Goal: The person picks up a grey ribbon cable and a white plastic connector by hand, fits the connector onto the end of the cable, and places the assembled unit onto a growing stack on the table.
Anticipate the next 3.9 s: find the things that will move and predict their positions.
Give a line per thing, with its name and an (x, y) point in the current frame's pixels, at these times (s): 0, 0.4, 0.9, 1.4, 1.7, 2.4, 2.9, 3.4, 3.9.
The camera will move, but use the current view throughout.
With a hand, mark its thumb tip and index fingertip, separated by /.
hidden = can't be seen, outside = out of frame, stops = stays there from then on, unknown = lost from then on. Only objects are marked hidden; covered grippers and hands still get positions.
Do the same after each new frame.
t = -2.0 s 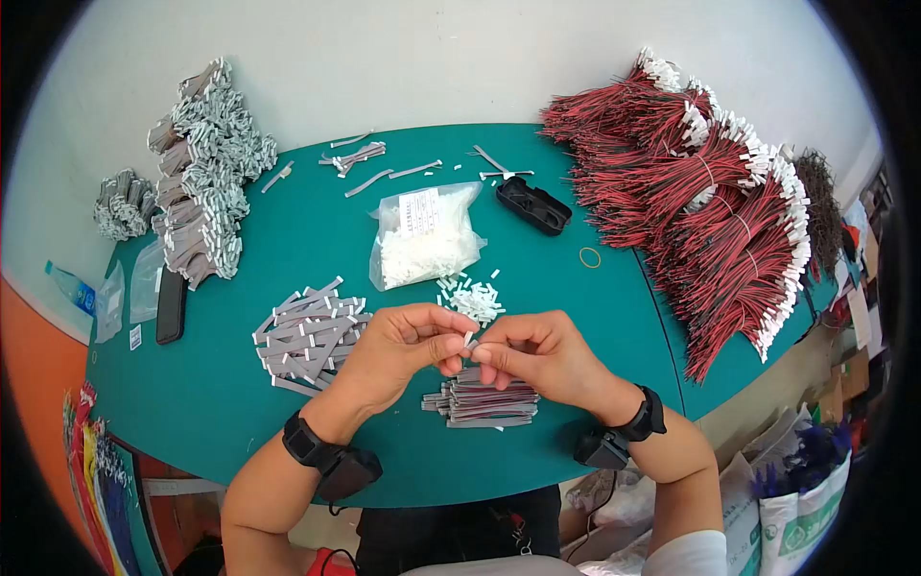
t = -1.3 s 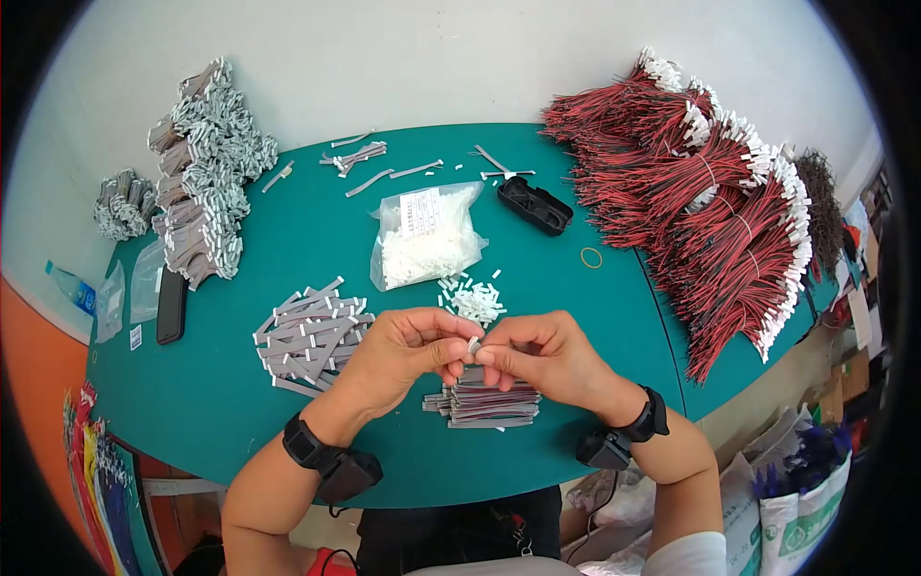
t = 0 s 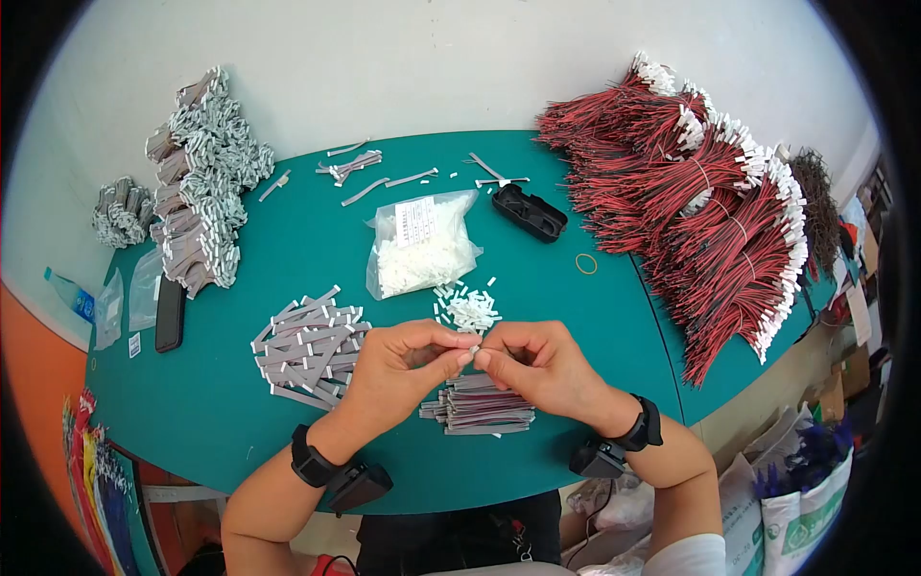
grey ribbon cable: (479, 353) (476, 353) (471, 354) (471, 361) (470, 356) (469, 358) (468, 353) (474, 338) (480, 323)
white plastic connector: (475, 348) (471, 350) (465, 351) (466, 352) (467, 352) (466, 354) (465, 348) (502, 328) (538, 308)
left hand: (464, 358)/(471, 343) (463, 362)/(473, 347) (460, 347)/(454, 364) (470, 359)/(453, 377) (465, 347)/(453, 376) (462, 349)/(446, 376) (459, 339)/(445, 375) (463, 350)/(452, 366) (454, 331)/(451, 346)
right hand: (482, 357)/(488, 374) (481, 358)/(489, 374) (477, 359)/(481, 377) (474, 372)/(483, 394) (475, 363)/(480, 386) (470, 370)/(476, 391) (470, 362)/(475, 387) (469, 366)/(477, 393) (507, 313)/(502, 321)

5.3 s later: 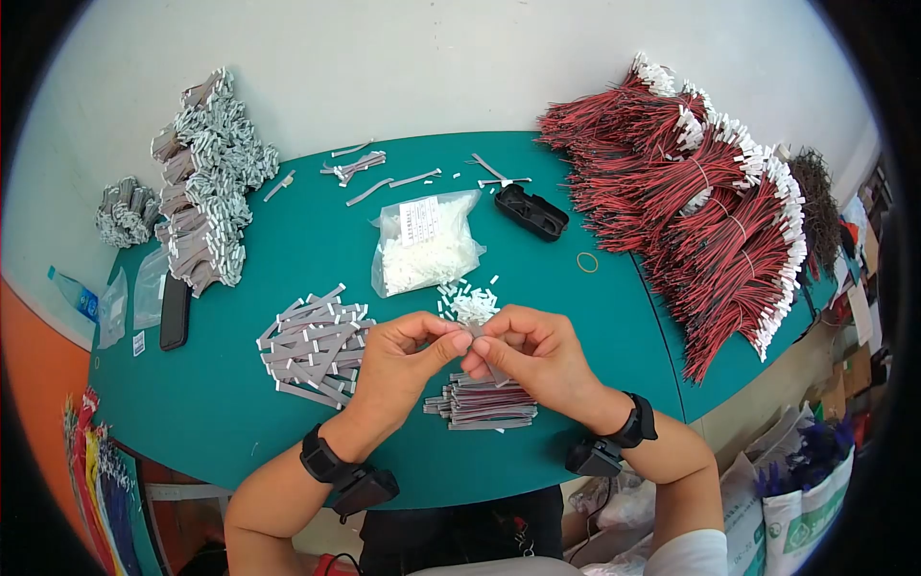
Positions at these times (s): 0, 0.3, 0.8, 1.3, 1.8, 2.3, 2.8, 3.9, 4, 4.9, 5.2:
grey ribbon cable: (484, 350) (483, 350) (484, 357) (486, 363) (474, 332) (475, 330) hidden (478, 336) (479, 338) (476, 351) (476, 351)

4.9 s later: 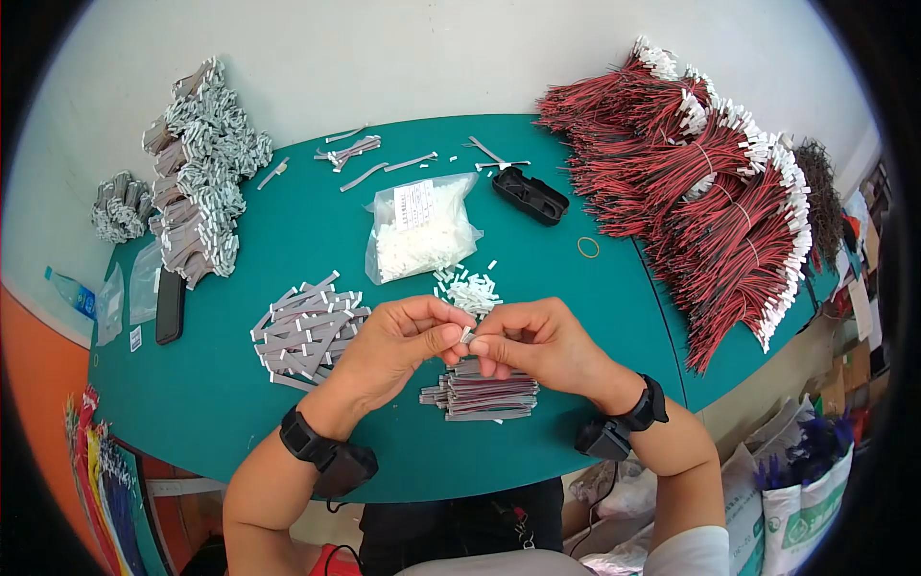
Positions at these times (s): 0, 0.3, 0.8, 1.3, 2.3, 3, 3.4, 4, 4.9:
left hand: (456, 333)/(466, 324) (456, 333)/(466, 325) (457, 337)/(467, 327) (459, 340)/(469, 328) (464, 341)/(469, 331) (465, 335)/(470, 325) (456, 311)/(468, 313) (465, 333)/(452, 357) (465, 331)/(450, 349)
right hand: (479, 346)/(476, 354) (479, 345)/(476, 353) (479, 344)/(475, 354) (480, 342)/(476, 356) (477, 341)/(475, 356) (481, 340)/(487, 355) (481, 334)/(485, 350) (474, 353)/(480, 373) (471, 351)/(485, 374)

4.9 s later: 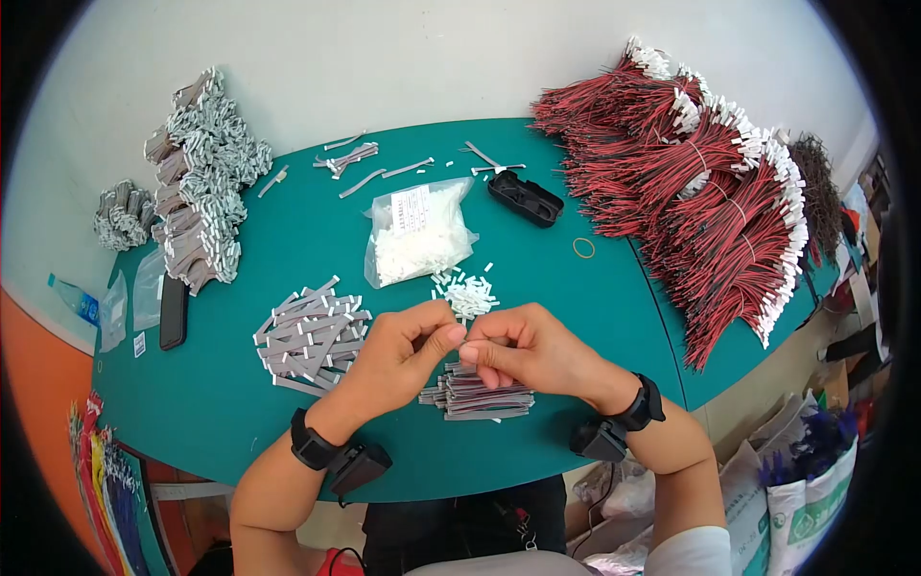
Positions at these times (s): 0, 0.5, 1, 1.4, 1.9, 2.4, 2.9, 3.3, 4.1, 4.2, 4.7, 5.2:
grey ribbon cable: hidden (474, 367) (473, 351) (484, 307) (488, 324) (483, 333) (484, 339) (484, 343) (473, 313) (473, 310) (471, 307) hidden
left hand: (461, 331)/(446, 349) (273, 304)/(271, 322) (414, 334)/(414, 320) (475, 308)/(472, 306) (464, 312)/(466, 305) (465, 318)/(465, 316) (462, 317)/(460, 315) (459, 312)/(459, 311) (456, 310)/(467, 311) (452, 305)/(466, 312) (464, 312)/(471, 310) (454, 317)/(460, 305)
right hand: (467, 350)/(481, 372) (493, 366)/(497, 355) (492, 354)/(496, 350) (494, 309)/(487, 321) (488, 315)/(481, 331) (479, 326)/(473, 335) (479, 321)/(471, 333) (478, 323)/(470, 337) (477, 321)/(471, 332) (480, 319)/(474, 330) (474, 321)/(466, 329) (497, 297)/(488, 310)

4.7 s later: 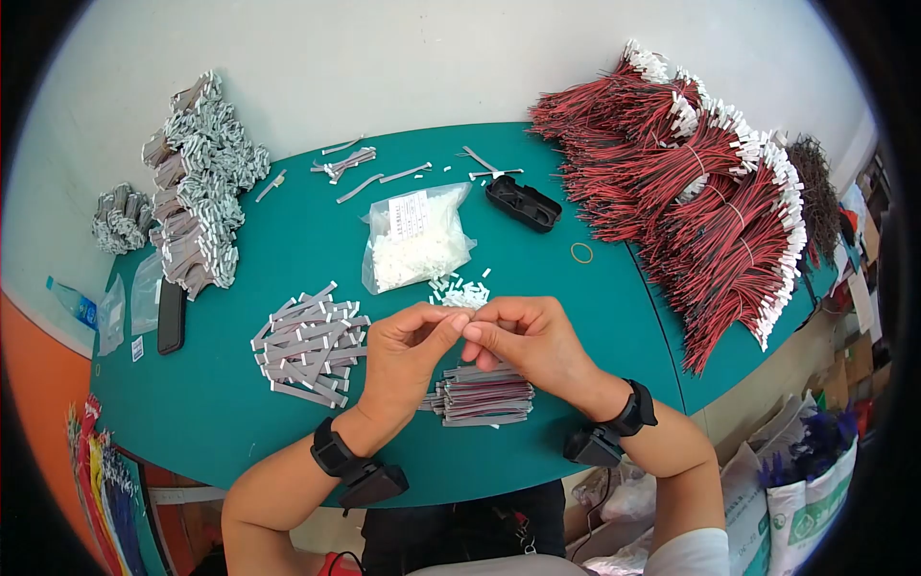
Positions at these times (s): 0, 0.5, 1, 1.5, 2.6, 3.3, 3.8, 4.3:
right hand: (472, 328)/(464, 336) (495, 304)/(486, 317) (496, 305)/(488, 317) (484, 316)/(478, 328) (480, 329)/(474, 343) (480, 331)/(474, 344) (480, 332)/(474, 345) (481, 334)/(483, 350)

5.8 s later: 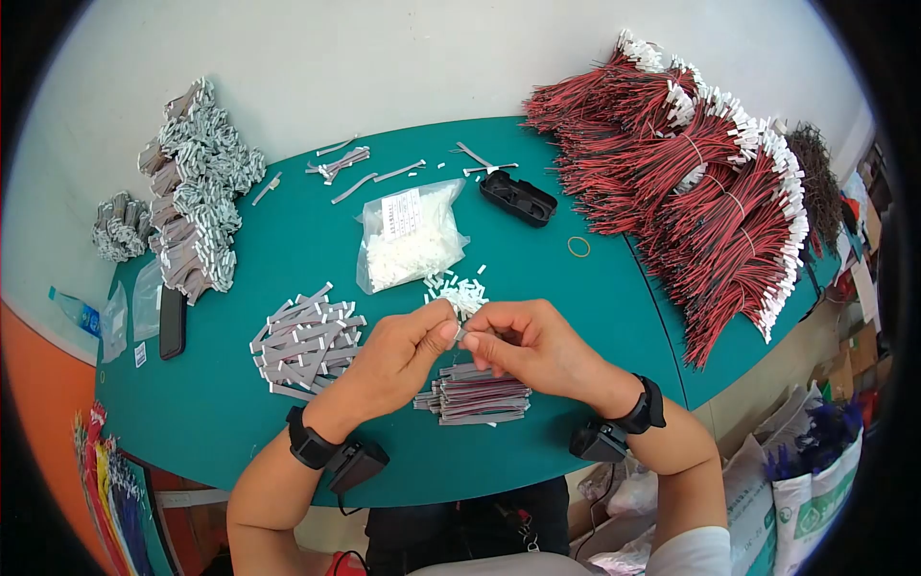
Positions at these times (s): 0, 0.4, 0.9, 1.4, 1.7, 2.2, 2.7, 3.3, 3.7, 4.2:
grey ribbon cable: (463, 334) (463, 334) (462, 334) (461, 334) (462, 333) (463, 330) (476, 317) (491, 300) (471, 336) (473, 345)
white plastic connector: (459, 330) (458, 330) (458, 331) (457, 332) (458, 330) (458, 327) (479, 296) (503, 255) hidden hidden
left hand: (453, 323)/(440, 344) (459, 329)/(446, 349) (462, 328)/(446, 353) (454, 320)/(443, 354) (458, 324)/(445, 351) (453, 319)/(442, 349) (458, 324)/(444, 344) (476, 354)/(471, 343) (458, 327)/(458, 313) (453, 321)/(455, 314)
right hand: (469, 340)/(472, 354) (467, 347)/(474, 365) (471, 347)/(480, 362) (466, 341)/(474, 365) (462, 345)/(470, 366) (466, 338)/(474, 362) (465, 347)/(473, 369) (497, 286)/(493, 293) (464, 331)/(462, 338) (463, 335)/(466, 345)

